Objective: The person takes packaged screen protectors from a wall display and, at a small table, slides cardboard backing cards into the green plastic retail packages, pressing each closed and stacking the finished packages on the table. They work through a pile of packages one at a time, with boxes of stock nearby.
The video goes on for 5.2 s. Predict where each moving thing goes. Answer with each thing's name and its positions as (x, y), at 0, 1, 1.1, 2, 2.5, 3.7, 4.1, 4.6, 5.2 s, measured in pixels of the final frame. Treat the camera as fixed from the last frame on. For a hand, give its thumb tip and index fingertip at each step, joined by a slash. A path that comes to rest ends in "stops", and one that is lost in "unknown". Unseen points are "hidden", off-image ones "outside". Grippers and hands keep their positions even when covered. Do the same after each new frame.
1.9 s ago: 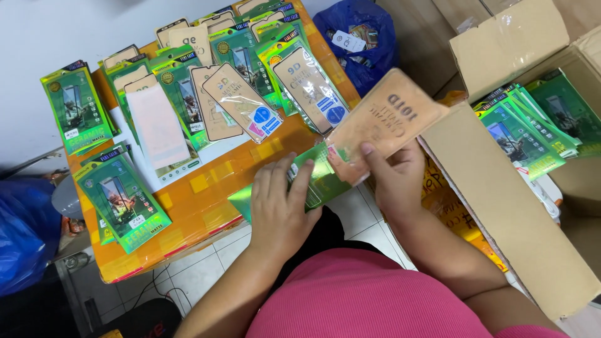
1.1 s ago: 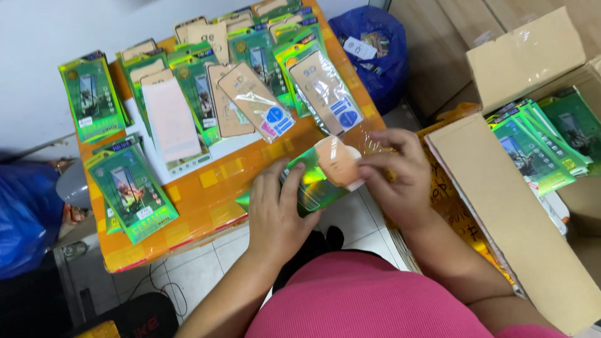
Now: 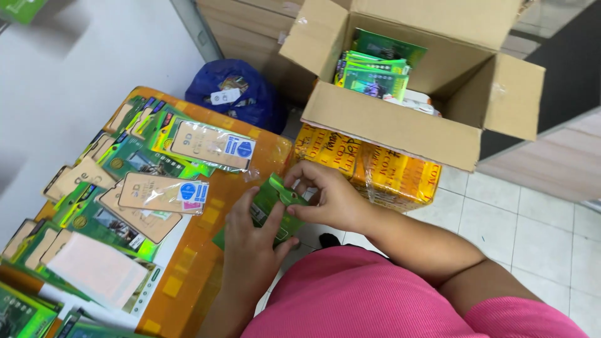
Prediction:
green retail package: (263, 211) (261, 224) (262, 223) (268, 213) (261, 212) (101, 330) outside stops
green retail package: (195, 141) (195, 141) (195, 141) (195, 141) (195, 141) (195, 141) (195, 141) (174, 148) (130, 210)
9D screen protector with tan backing: (212, 144) (212, 144) (212, 144) (212, 144) (212, 144) (212, 144) (212, 144) (196, 148) (200, 140)
left hand: (296, 242)/(284, 202) (296, 244)/(273, 211) (296, 242)/(271, 209) (301, 234)/(278, 194) (298, 233)/(278, 193) (111, 325)/outside (145, 284)/(123, 262) (201, 186)/(182, 174) (180, 217)/(98, 217)
right hand: (291, 211)/(289, 185) (303, 204)/(300, 186) (301, 206)/(298, 188) (316, 180)/(314, 169) (299, 192)/(305, 178) (169, 325)/(127, 315) (214, 181)/(196, 126) (223, 178)/(195, 142) (222, 148)/(210, 134)

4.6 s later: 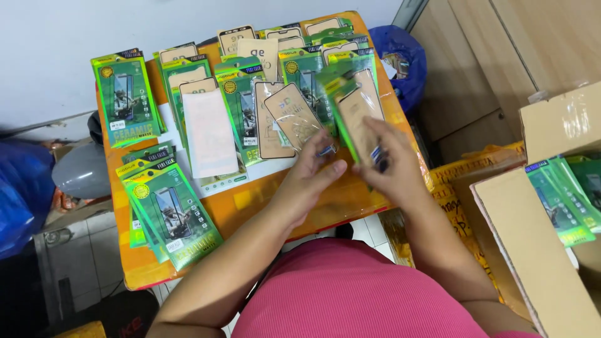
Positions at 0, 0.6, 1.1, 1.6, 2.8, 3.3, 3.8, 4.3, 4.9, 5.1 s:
green retail package: (351, 113) (285, 140) (278, 164) (280, 164) (266, 178) (211, 184) (174, 205) (167, 208) stops
9D screen protector with tan backing: (364, 127) (387, 131) (376, 99) (352, 118) hidden hidden hidden hidden hidden hidden
green retail package: hidden (340, 84) (340, 84) (340, 84) (340, 84) (340, 84) (340, 84) (340, 84) (307, 111) (298, 134)
9D screen protector with tan backing: hidden (350, 106) (350, 106) (350, 106) (350, 106) (350, 106) (350, 106) (350, 106) (314, 122) (303, 122)
left hand: (341, 162)/(324, 130) (304, 173)/(255, 120) (300, 187)/(268, 133) (301, 190)/(273, 134) (290, 206)/(273, 145) (250, 216)/(208, 147) (167, 193)/(124, 168) (262, 172)/(243, 137) (273, 112)/(304, 93) (253, 125)/(295, 104)
right hand: (357, 168)/(368, 121) (396, 155)/(399, 133) (371, 134)/(380, 126) (374, 132)/(388, 106) (318, 167)/(326, 142) (298, 164)/(283, 126) (219, 211)/(183, 180) (330, 129)/(364, 76) (314, 165)/(322, 105) (303, 174)/(307, 104)

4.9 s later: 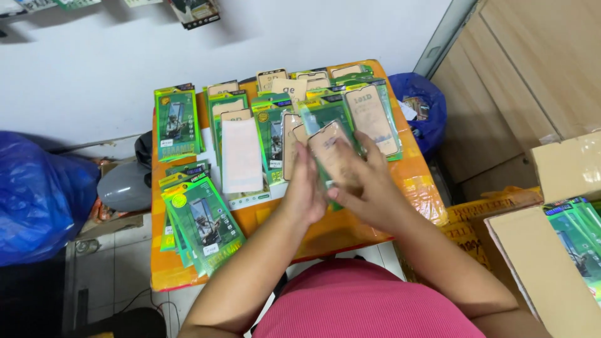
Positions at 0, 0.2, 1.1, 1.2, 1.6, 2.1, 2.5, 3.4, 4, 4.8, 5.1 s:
green retail package: (331, 146) (322, 165) (279, 187) (280, 187) (290, 170) (288, 197) (290, 202) (290, 190) (288, 196) (259, 208) (251, 210)
9D screen protector with tan backing: (336, 155) (326, 155) (298, 166) (305, 166) (396, 194) (400, 146) (362, 145) hidden hidden hidden hidden
left hand: (300, 145)/(328, 129) (282, 155)/(319, 138) (270, 196)/(296, 163) (264, 184)/(301, 168) (303, 208)/(281, 158) (301, 230)/(288, 181) (307, 240)/(284, 185) (304, 223)/(289, 179) (300, 227)/(299, 186) (272, 239)/(265, 197) (264, 239)/(258, 198)
right hand: (333, 194)/(343, 140) (323, 202)/(330, 139) (306, 212)/(304, 148) (311, 211)/(309, 147) (391, 264)/(365, 158) (369, 199)/(380, 118) (393, 217)/(400, 112) (378, 159)/(362, 132) (336, 191)/(330, 153) (313, 197)/(301, 162) (305, 198)/(293, 163)

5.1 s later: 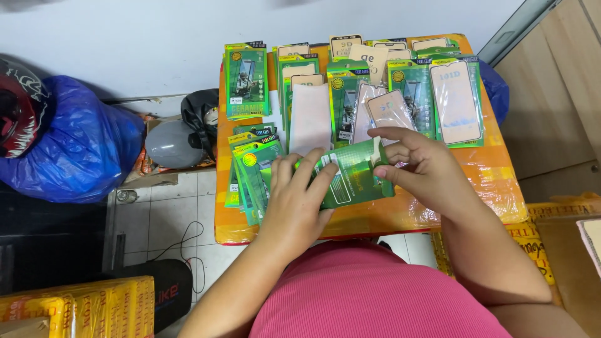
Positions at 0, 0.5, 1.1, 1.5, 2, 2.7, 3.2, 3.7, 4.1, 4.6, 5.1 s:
green retail package: (338, 176) (334, 180) (275, 168) (288, 172) stops
green retail package: (456, 100) (456, 100) (456, 100) (456, 100) (479, 103) (378, 144) (370, 158) (374, 160) (382, 157) (389, 155) (376, 152)
101D screen protector with tan backing: (455, 102) (455, 102) (455, 102) (455, 102) (490, 89) (476, 116) outside (542, 143) (484, 143) hidden hidden
left hand: (330, 209)/(335, 166) (322, 221)/(328, 173) (313, 212)/(294, 159) (370, 196)/(353, 136) (438, 123)/(418, 100) (382, 164)/(380, 137) (377, 193)/(370, 127) (377, 196)/(368, 129) (379, 193)/(371, 124) (396, 194)/(390, 123) (389, 183)/(386, 117)
right hand: (378, 173)/(370, 134) (374, 173)/(338, 125) (285, 164)/(285, 124) (424, 110)/(477, 69) (444, 119)/(503, 83) (433, 135)/(479, 64) (557, 209)/(543, 95) (493, 185)/(501, 95) (477, 176)/(450, 133) (433, 161)/(438, 132) (421, 161)/(426, 153)

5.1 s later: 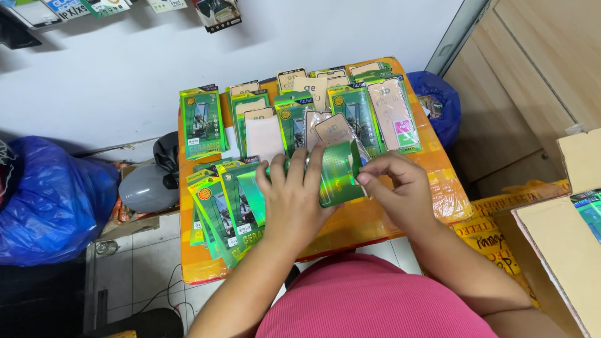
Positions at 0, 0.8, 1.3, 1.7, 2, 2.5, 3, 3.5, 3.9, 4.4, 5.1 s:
green retail package: (305, 180) (323, 193) (362, 192) (392, 189) (408, 189) (442, 207) (453, 209) (433, 206) (472, 212) (256, 203) (232, 210)
left hand: (336, 204)/(319, 146) (341, 217)/(340, 159) (373, 218)/(374, 159) (396, 220)/(406, 158) (403, 222)/(421, 160) (429, 237)/(458, 180) (438, 241)/(477, 186) (428, 236)/(461, 182) (446, 245)/(452, 189) (256, 189)/(220, 168) (233, 198)/(196, 170)
right hand: (363, 180)/(365, 172) (370, 189)/(374, 158) (405, 184)/(408, 158) (434, 184)/(438, 160) (452, 194)/(448, 169) (484, 221)/(481, 208) (508, 238)/(508, 224) (475, 224)/(480, 206) (488, 226)/(484, 164) (281, 209)/(283, 160) (257, 204)/(266, 166)

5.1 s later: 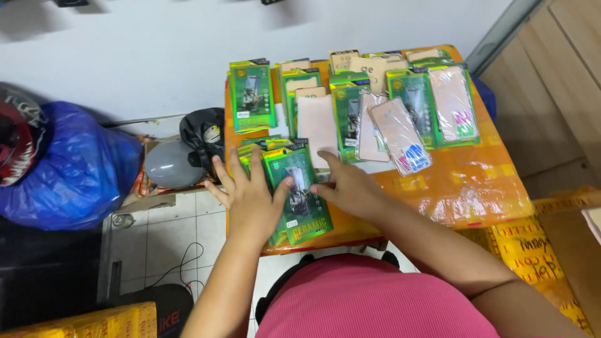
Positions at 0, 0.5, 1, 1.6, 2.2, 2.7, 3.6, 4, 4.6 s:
green retail package: (453, 101) (453, 101) (460, 88) (388, 152) (399, 167) (429, 145) (445, 160) (448, 151) (425, 143)
9D screen protector with tan backing: (453, 103) (453, 103) (481, 77) (399, 127) (413, 145) (571, 143) (538, 147) (500, 150) hidden
left hand: (291, 181)/(255, 150) (387, 181)/(370, 134) (442, 137)/(427, 119) (380, 138)/(389, 130) (388, 147)/(403, 148) (427, 179)/(413, 124) (441, 194)/(438, 132) (439, 186)/(436, 124) (435, 178)/(442, 116)
right hand: (313, 190)/(322, 152) (441, 112)/(485, 76) (462, 99)/(499, 69) (392, 156)/(402, 116) (402, 169)/(418, 123) (529, 176)/(563, 105) (494, 195)/(563, 110) (515, 174)/(501, 150) (480, 156)/(488, 138)

